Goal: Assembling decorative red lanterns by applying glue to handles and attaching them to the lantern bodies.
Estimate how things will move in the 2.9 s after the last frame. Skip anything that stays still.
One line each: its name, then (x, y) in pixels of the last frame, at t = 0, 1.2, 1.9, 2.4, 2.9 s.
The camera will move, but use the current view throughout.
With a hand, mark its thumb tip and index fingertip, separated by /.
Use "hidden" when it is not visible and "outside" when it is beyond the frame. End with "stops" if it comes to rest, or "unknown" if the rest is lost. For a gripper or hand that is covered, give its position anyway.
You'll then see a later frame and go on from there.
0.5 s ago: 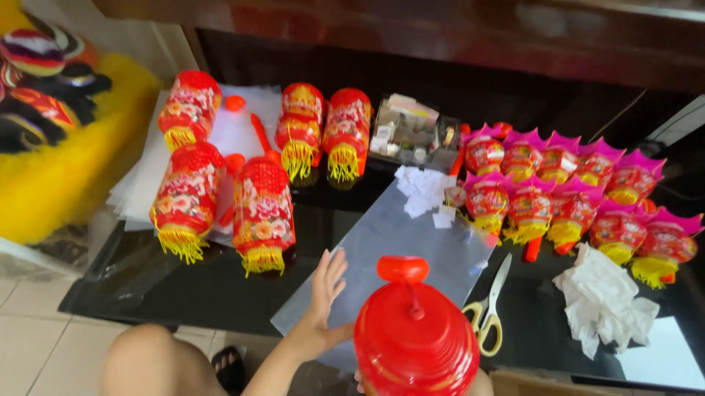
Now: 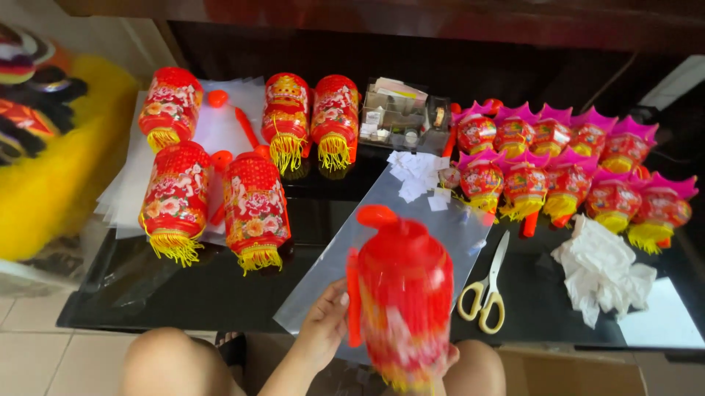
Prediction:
red floral lantern with yellow tassel and attached handle: (404, 303) (328, 279) (363, 310) (333, 290) (339, 295)
left hand: (345, 295)/(356, 281) (320, 317)/(310, 271) (319, 307)/(328, 286) (309, 285)/(317, 268) (306, 284)/(320, 282)
right hand: outside/(399, 367) (330, 337)/(365, 285) (402, 322)/(371, 309) (363, 307)/(374, 270) (377, 309)/(376, 282)

